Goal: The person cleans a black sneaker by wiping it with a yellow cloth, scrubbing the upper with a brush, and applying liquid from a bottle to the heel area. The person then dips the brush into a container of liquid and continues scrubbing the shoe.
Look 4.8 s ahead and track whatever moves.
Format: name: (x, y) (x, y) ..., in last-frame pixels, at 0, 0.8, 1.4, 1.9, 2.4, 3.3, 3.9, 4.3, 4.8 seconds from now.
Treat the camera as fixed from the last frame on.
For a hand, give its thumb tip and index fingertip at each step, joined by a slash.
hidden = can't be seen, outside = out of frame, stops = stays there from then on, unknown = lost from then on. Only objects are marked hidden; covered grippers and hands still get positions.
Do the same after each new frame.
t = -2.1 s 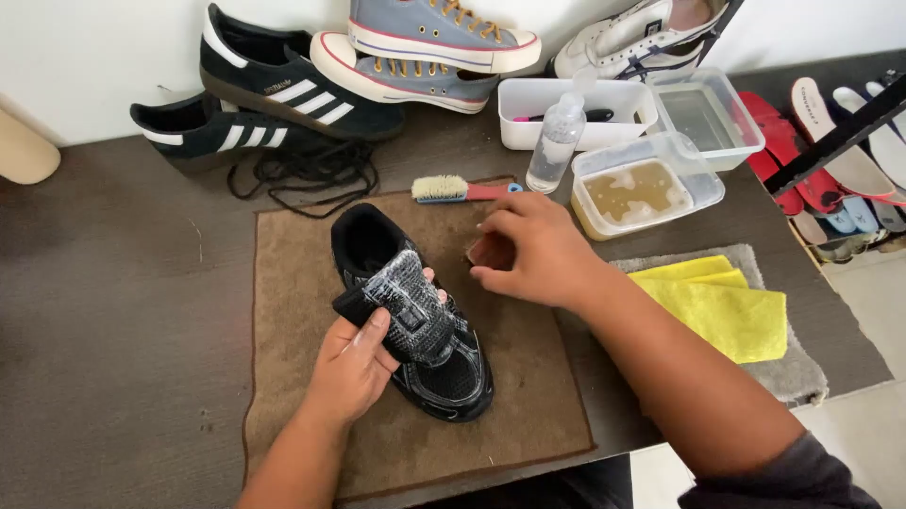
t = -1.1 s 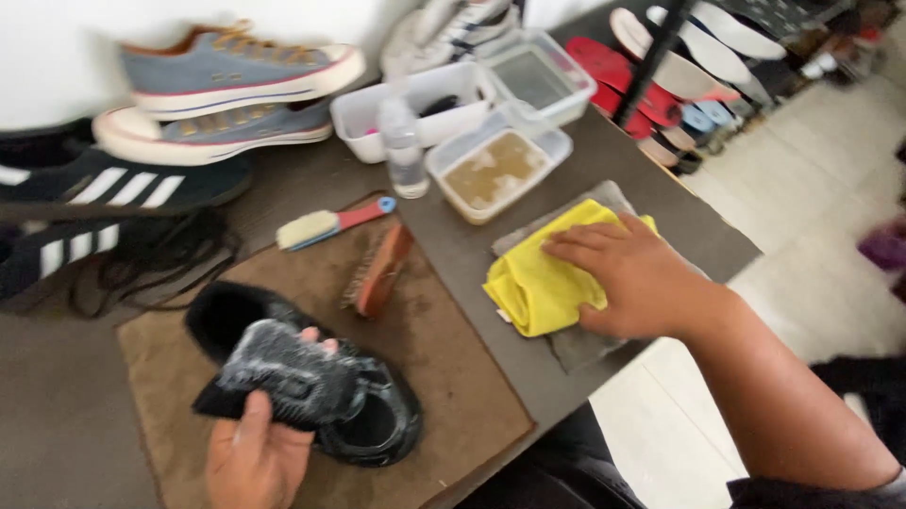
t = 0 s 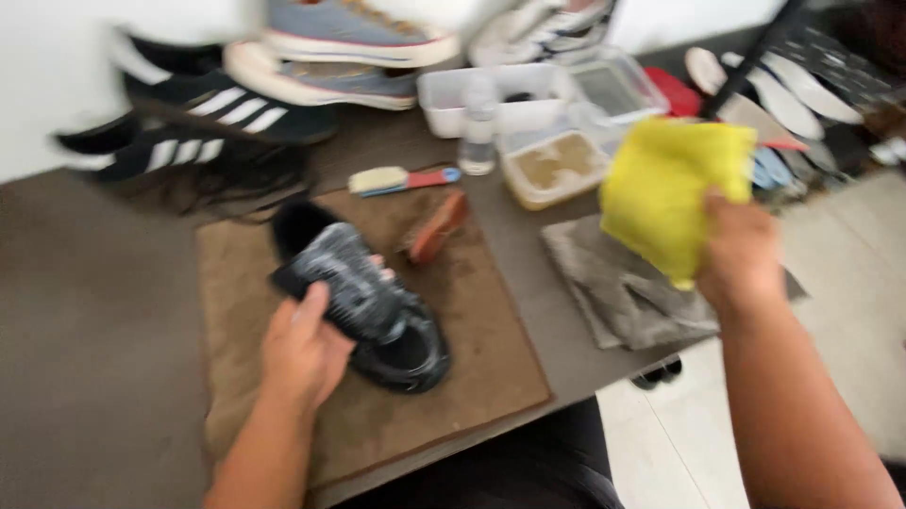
black sneaker: (361, 300) (335, 299) (353, 304) (325, 295) (332, 299) (343, 304) (342, 305) (334, 285) (356, 293)
yellow cloth: (672, 191) (319, 300) (393, 221) (325, 319) (287, 315) (390, 263) (451, 315) (368, 341) (609, 259)
left hand: (321, 286)/(347, 257) (315, 286)/(334, 275) (329, 291)/(356, 280) (346, 294)/(369, 288) (327, 280)/(361, 279) (299, 281)/(352, 264) (299, 285)/(348, 258) (287, 285)/(335, 254) (282, 287)/(341, 253)
right hand: (710, 189)/(708, 203) (335, 277)/(357, 216) (418, 194)/(379, 188) (367, 247)/(351, 229) (318, 378)/(304, 227) (430, 308)/(421, 244) (496, 322)/(484, 329) (411, 372)/(389, 336) (670, 259)/(617, 235)

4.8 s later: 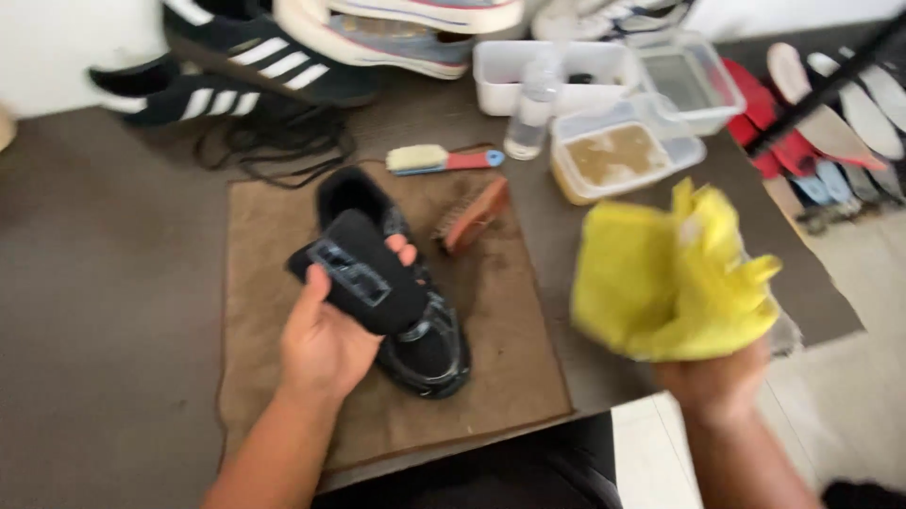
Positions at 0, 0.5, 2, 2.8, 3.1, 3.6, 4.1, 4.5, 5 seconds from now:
black sneaker: (389, 283) (399, 283) (398, 286) (392, 285) (386, 289) (387, 293) (380, 300) (374, 300) (378, 291)
wooden shoe brush: (471, 216) (471, 216) (471, 216) (471, 216) (471, 216) (471, 216) (465, 226) (470, 224) (519, 257)
yellow cloth: (672, 280) (892, 216) (727, 234) (737, 215) (673, 248) (697, 276) stops
left hand: (314, 269)/(377, 237) (319, 268)/(371, 236) (321, 268)/(371, 239) (320, 271)/(373, 239) (321, 272)/(373, 240) (346, 283)/(361, 254) (339, 298)/(361, 264) (364, 295)/(369, 263) (454, 300)/(454, 251)
right hand: (743, 289)/(681, 251) (841, 282)/(860, 212) (783, 247)/(779, 249) (769, 255)/(779, 253) (654, 301)/(673, 266) (542, 269)/(536, 241) (437, 256)/(459, 187) (439, 259)/(480, 165) (530, 357)/(539, 172)

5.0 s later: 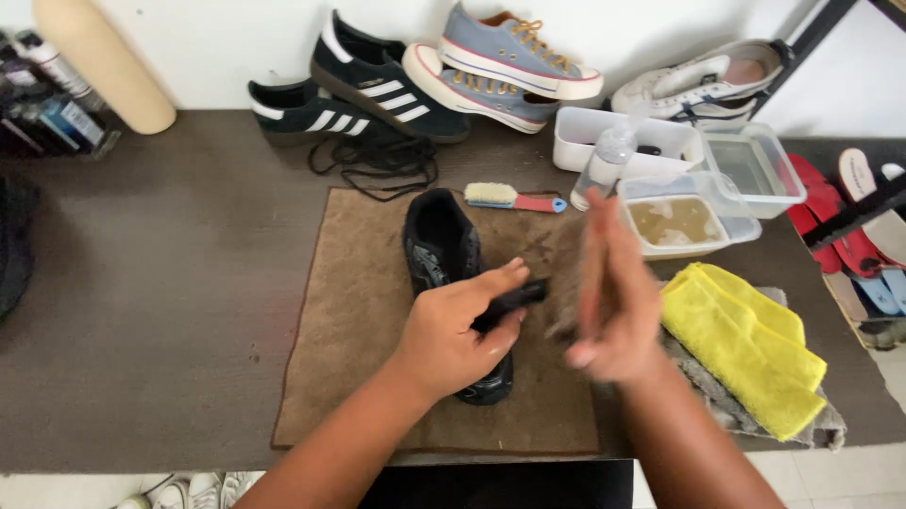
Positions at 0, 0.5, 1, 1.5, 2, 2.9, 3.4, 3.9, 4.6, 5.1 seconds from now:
black sneaker: (456, 287) (453, 254) (456, 230) (414, 254) (426, 280) (434, 273) (433, 274) (434, 272) (437, 269) (445, 268)
wooden shoe brush: (580, 283) (598, 258) (539, 347) (536, 307) (582, 273) (542, 321) (536, 313) (556, 284) (542, 297) (534, 314)
left hand: (516, 309)/(526, 266) (424, 203)/(431, 200) (422, 159)/(416, 123) (449, 198)/(451, 166) (502, 256)/(509, 219) (512, 282)/(536, 262) (508, 285)/(534, 266) (518, 277)/(538, 259) (512, 283)/(531, 264) (508, 282)/(534, 265)
right hand: (579, 366)/(611, 215) (647, 279)/(603, 204) (567, 403)/(528, 243) (538, 355)/(524, 243) (589, 321)/(582, 221) (526, 378)/(563, 259) (521, 369)/(568, 253) (525, 341)/(573, 241) (521, 356)/(568, 253) (515, 367)/(562, 260)

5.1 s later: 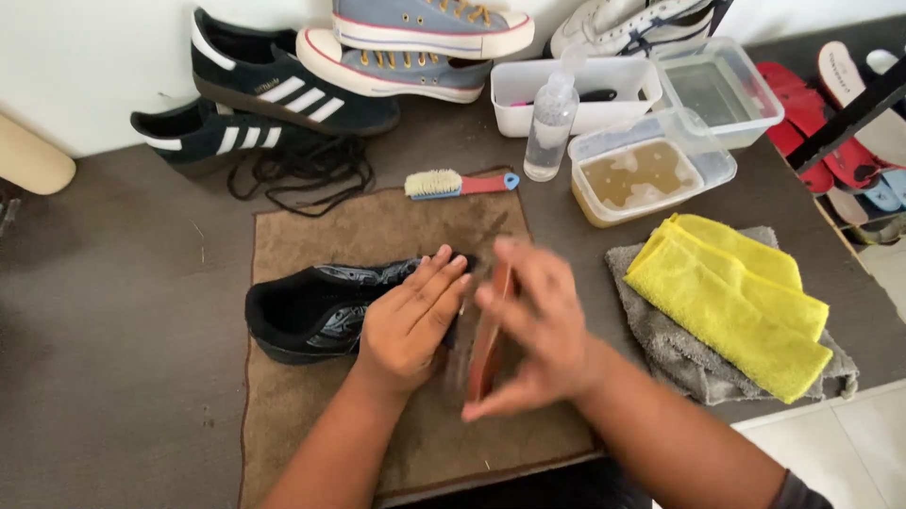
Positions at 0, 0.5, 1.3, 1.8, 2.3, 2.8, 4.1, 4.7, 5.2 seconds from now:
wooden shoe brush: (481, 332) (475, 339) (461, 359) (477, 337) (533, 272) (491, 318) (492, 309) (483, 313) (483, 300)
left hand: (438, 308)/(466, 280) (444, 309)/(466, 282) (445, 312)/(464, 281) (436, 315)/(467, 285) (432, 302)/(457, 282) (459, 310)/(468, 296) (441, 322)/(469, 294) (447, 327)/(468, 295) (450, 320)/(470, 291)
right hand: (464, 405)/(491, 275) (458, 417)/(487, 287) (449, 423)/(481, 288) (460, 394)/(498, 271) (506, 365)/(564, 220) (480, 398)/(498, 255) (456, 395)/(499, 268) stops

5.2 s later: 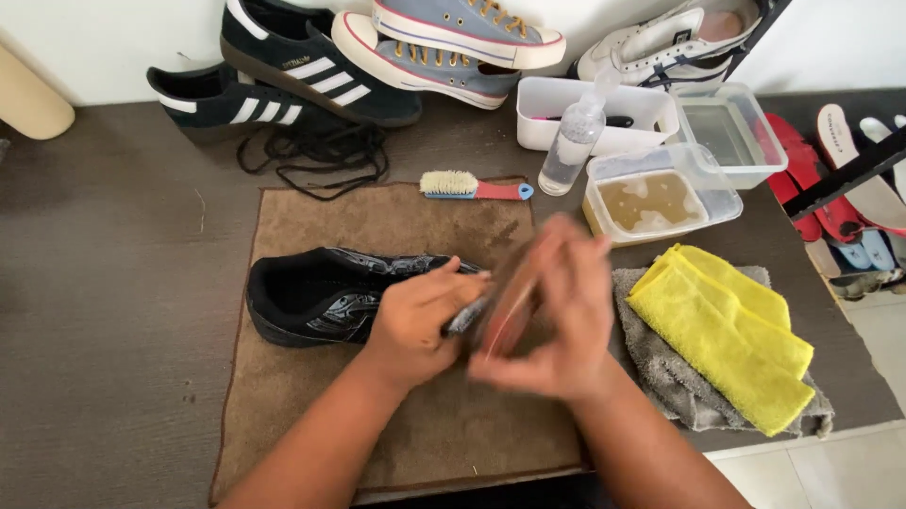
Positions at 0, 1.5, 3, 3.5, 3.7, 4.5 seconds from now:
wooden shoe brush: (507, 300) (492, 312) (471, 359) (511, 290) (483, 327) (471, 348)
left hand: (467, 317)/(491, 290) (460, 314)/(480, 293) (449, 295)/(472, 282) stops
right hand: (462, 391)/(525, 272) (454, 393)/(522, 276) (450, 419)/(500, 292) (468, 370)/(528, 251) (457, 398)/(504, 278) (444, 412)/(513, 286)

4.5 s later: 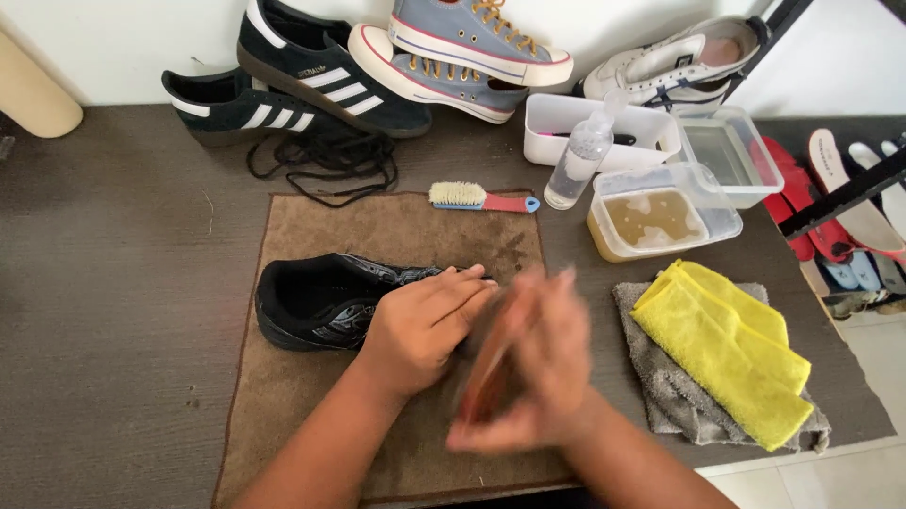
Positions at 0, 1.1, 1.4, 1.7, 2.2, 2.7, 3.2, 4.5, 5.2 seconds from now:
wooden shoe brush: (490, 356) (523, 296) (526, 298) (525, 296) (524, 289) (490, 356) (509, 325) (514, 317) (500, 331)
right hand: (460, 420)/(534, 296) (483, 370)/(550, 255) (483, 373)/(552, 255) (481, 370)/(553, 256) (479, 379)/(550, 255) (464, 425)/(514, 299) (477, 396)/(537, 277) (473, 400)/(521, 284) (461, 401)/(518, 295)

